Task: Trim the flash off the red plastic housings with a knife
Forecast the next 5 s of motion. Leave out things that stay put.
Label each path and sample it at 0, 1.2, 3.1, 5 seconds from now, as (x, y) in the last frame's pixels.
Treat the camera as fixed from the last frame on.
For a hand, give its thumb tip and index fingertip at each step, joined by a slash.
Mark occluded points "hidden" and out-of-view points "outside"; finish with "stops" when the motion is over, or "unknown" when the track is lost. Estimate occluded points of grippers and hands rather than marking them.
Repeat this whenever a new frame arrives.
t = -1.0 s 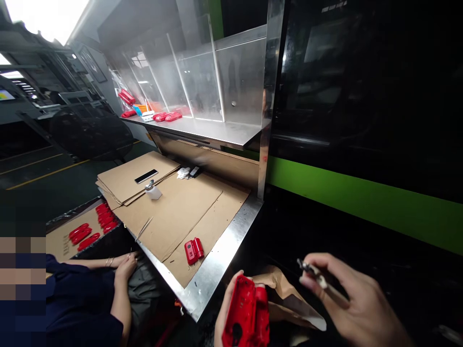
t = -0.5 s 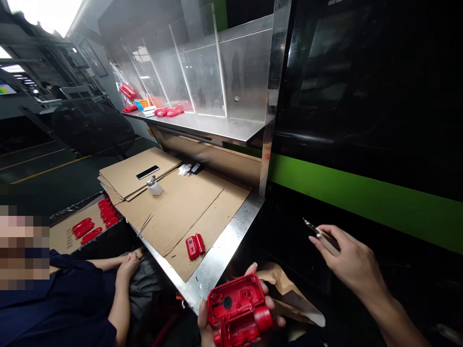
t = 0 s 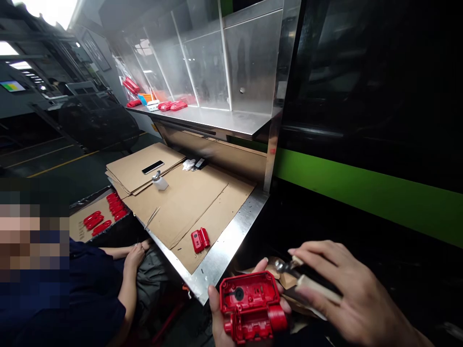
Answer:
red plastic housing: (252, 307) (251, 316) (261, 297) (199, 195)
cutting pliers with pale handles: (302, 281) (266, 305) hidden hidden
left hand: (215, 284)/(260, 266) (231, 283)/(261, 276) (255, 291)/(244, 263) (202, 198)/(198, 188)
right hand: (300, 284)/(293, 256) (263, 310)/(258, 281) unknown

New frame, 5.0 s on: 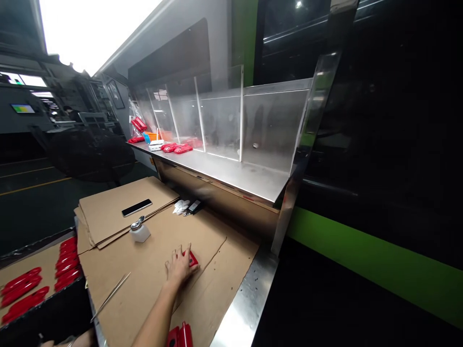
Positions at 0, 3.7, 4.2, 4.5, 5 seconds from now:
red plastic housing: (180, 336) hidden outside outside outside

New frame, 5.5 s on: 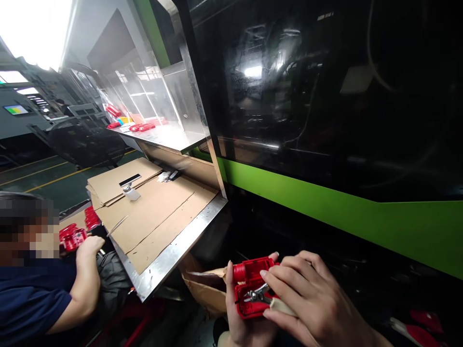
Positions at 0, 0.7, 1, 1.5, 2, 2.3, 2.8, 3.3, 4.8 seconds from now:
red plastic housing: (253, 285) (254, 290) (255, 292) (257, 292) (265, 291) (268, 288) (271, 280) (250, 290) (242, 288)
cutting pliers with pale handles: (269, 299) (266, 303) (266, 305) (268, 304) (272, 302) (289, 301) (286, 314) (318, 245) (317, 257)
left hand: (233, 261)/(275, 255) (239, 265)/(277, 261) (241, 265)/(278, 262) (244, 268)/(273, 268) (253, 267)/(280, 269) (247, 264)/(275, 257) (251, 269)/(268, 256) (219, 271)/(257, 251) (202, 281)/(246, 253)
right hand: (269, 298)/(262, 278) (264, 307)/(260, 281) (264, 309)/(259, 283) (266, 309)/(261, 285) (274, 297)/(272, 292) (271, 317)/(280, 287) (283, 295)/(273, 305) (313, 244)/(315, 241) (319, 265)/(310, 260)

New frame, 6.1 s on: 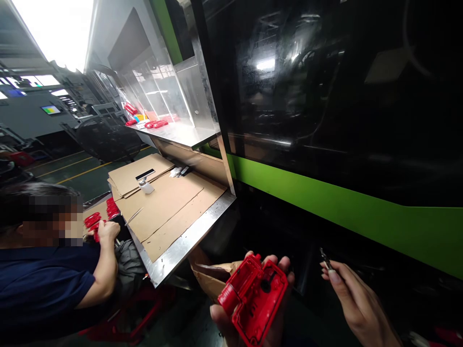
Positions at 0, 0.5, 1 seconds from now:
left hand: (204, 304)/(251, 258) (201, 318)/(249, 256) (206, 318)/(249, 256)

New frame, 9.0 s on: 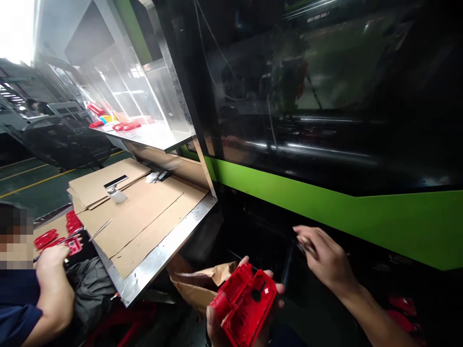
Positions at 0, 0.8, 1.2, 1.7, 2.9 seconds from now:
red plastic housing: hidden (259, 306) (264, 306) (276, 315) (288, 324)
cutting pliers with pale handles: (305, 246) (304, 287) (293, 298) (300, 311) hidden
right hand: (306, 247)/(304, 247) (304, 291)/(294, 268) (298, 294)/(287, 283) (302, 314)/(311, 307) (316, 325)/(308, 319)

